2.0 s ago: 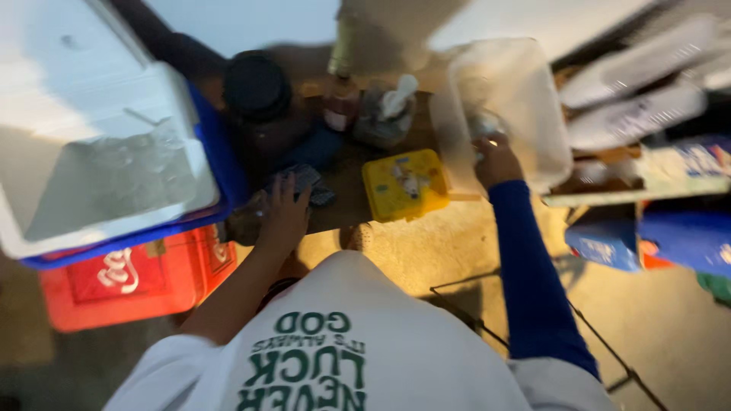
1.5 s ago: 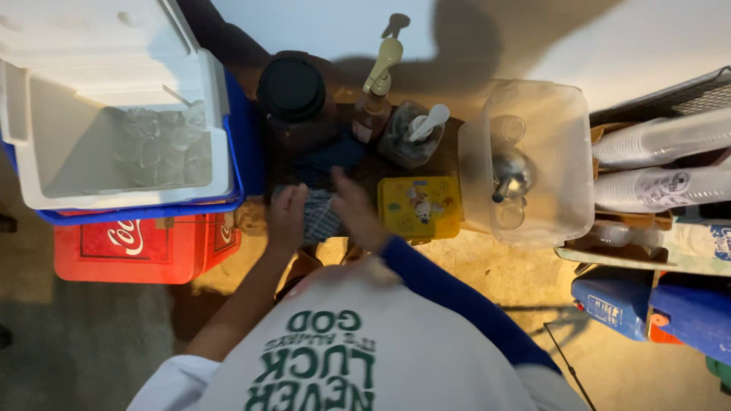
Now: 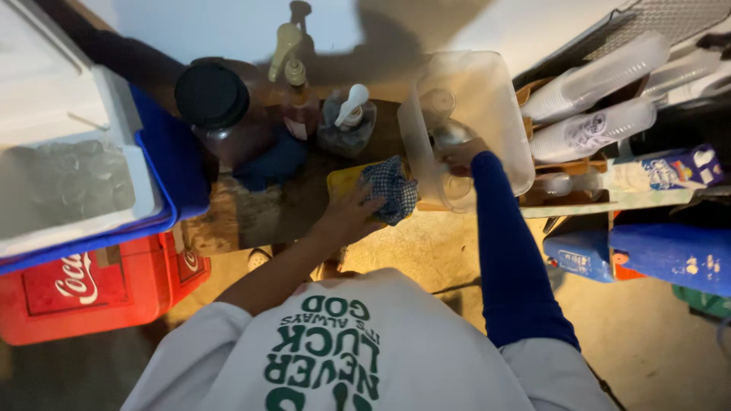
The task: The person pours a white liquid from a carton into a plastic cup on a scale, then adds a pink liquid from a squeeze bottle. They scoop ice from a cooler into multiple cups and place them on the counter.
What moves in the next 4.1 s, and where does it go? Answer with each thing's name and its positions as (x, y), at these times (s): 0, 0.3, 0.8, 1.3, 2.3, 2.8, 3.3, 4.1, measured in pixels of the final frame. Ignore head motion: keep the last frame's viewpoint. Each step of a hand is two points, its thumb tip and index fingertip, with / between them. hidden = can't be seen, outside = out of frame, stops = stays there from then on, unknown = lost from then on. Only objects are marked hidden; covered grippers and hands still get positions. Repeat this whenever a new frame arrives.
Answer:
metal ice scoop: (452, 138) (516, 139) (389, 119) (84, 104) (320, 211) (533, 297) (567, 227) (504, 159)
blue checkered cloth: (389, 190) (374, 188) (374, 188) (374, 188) (384, 193) (388, 194) (461, 192) (453, 185)
left hand: (378, 227)/(381, 196) (302, 232)/(294, 197) (93, 250)/(81, 224) outside outside (382, 209)/(393, 181) (448, 286)/(484, 252) (492, 292)/(516, 289)
right hand: (452, 150)/(453, 137) (565, 189)/(553, 178) (354, 224)/(365, 230) (139, 250)/(137, 251) (285, 275)/(295, 294) (448, 348)/(445, 342) (496, 291)/(484, 300) (442, 255)/(439, 256)

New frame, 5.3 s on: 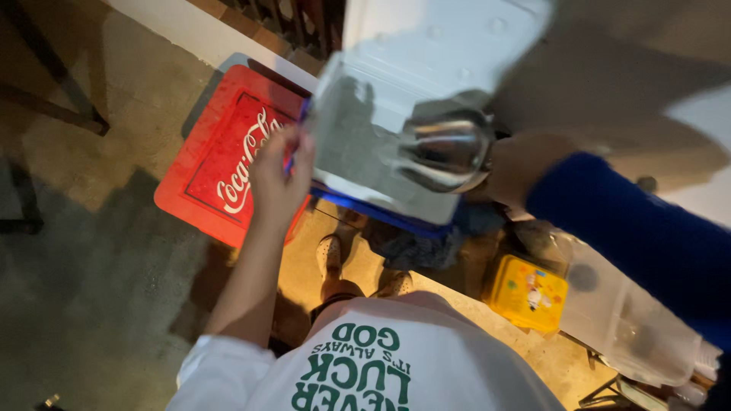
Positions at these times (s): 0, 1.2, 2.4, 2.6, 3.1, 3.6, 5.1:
metal ice scoop: (445, 148) (416, 166) (388, 158) (363, 156) (429, 154) (390, 166) (400, 136)
left hand: (309, 148)/(305, 141) (326, 101)/(324, 69) (307, 95)/(316, 70) (313, 95)/(321, 72) (310, 96)/(316, 74) (317, 96)/(321, 70) (331, 96)/(348, 79)
right hand: (494, 197)/(513, 185) (449, 189)/(456, 186) (423, 171)/(434, 167) (397, 174)/(410, 169) (449, 152)/(458, 152) (425, 167)/(430, 170) (414, 186)/(424, 188)

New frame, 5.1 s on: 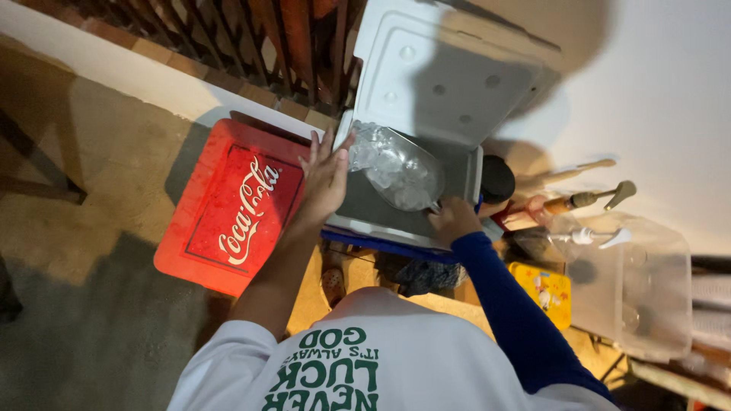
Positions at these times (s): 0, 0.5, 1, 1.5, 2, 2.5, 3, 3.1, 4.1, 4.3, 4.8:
metal ice scoop: (402, 171) (423, 178) (460, 182) (461, 200) outside outside outside outside outside outside outside
left hand: (344, 150)/(354, 131) (363, 167)/(346, 148) (395, 197)/(368, 176) (364, 290)/(341, 269) outside outside outside outside outside outside outside
right hand: (423, 215)/(431, 215) (458, 217)/(469, 209) (503, 218)/(509, 205) (504, 229)/(502, 214) outside outside outside outside outside outside outside

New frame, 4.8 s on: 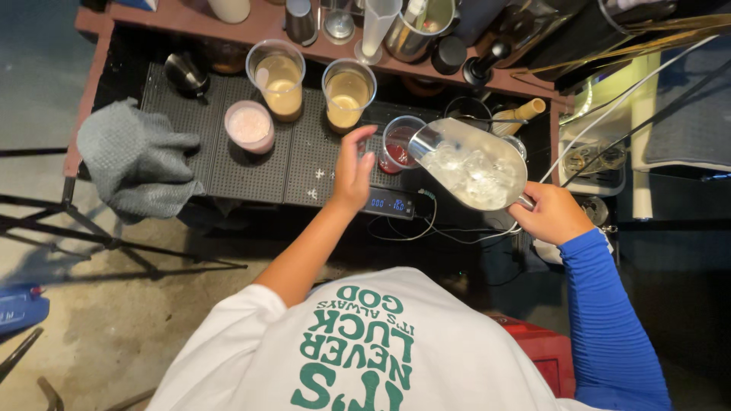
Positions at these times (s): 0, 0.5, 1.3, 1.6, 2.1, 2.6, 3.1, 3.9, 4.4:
metal ice scoop: (471, 166) (474, 158) (513, 177) (518, 211) outside outside outside outside outside
left hand: (371, 156)/(369, 130) (405, 116)/(414, 94) (405, 160)/(387, 101) (400, 179)/(364, 115) (448, 322)/(465, 296) outside outside outside outside
right hand: (512, 205)/(511, 192) (523, 189)/(536, 186) (557, 226)/(561, 219) (534, 269)/(538, 259) outside outside outside outside outside

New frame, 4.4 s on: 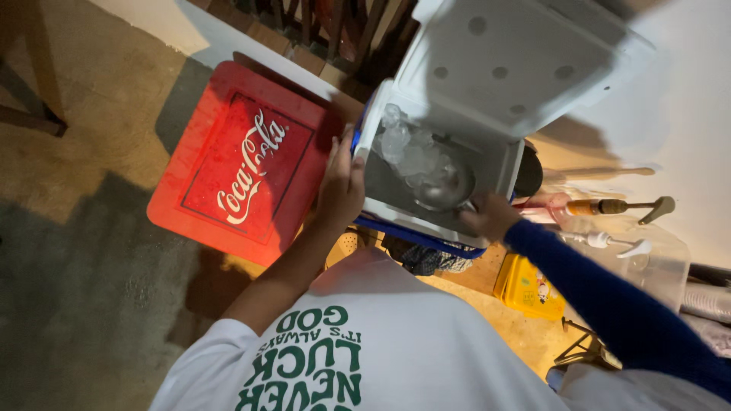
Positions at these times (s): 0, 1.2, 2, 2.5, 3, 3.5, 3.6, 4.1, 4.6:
metal ice scoop: (432, 171) hidden (545, 397) outside outside outside outside outside outside
left hand: (358, 157)/(350, 128) (483, 215)/(504, 167) (553, 393)/(538, 401) outside outside outside outside outside outside
right hand: (458, 214)/(466, 216) (509, 211)/(520, 203) (592, 393)/(595, 362) outside outside outside outside outside outside

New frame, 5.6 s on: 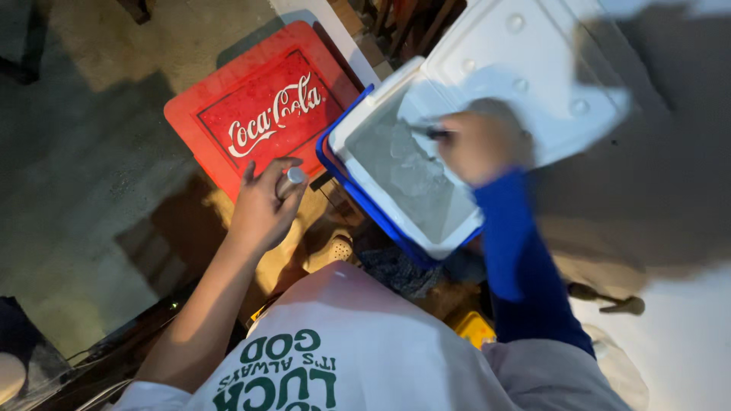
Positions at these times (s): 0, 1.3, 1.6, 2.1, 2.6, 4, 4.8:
metal ice scoop: (286, 192) (281, 154) (275, 162) (282, 156) (285, 156) (290, 151) (292, 161)
small knife: (434, 134) (420, 127) (411, 138) (412, 134) (423, 144) (438, 164) (424, 194)
left hand: (303, 185)/(297, 164) (300, 147)/(301, 134) (292, 151)/(293, 136) (297, 151)/(299, 136) (300, 149)/(301, 137) (308, 145)/(309, 133) (312, 147)/(314, 137)
right hand: (438, 139)/(438, 128) (419, 125)/(422, 128) (418, 129)/(421, 132) (427, 140)/(430, 140) (441, 134)/(444, 135) (456, 163)/(459, 166) (437, 192)/(440, 197)

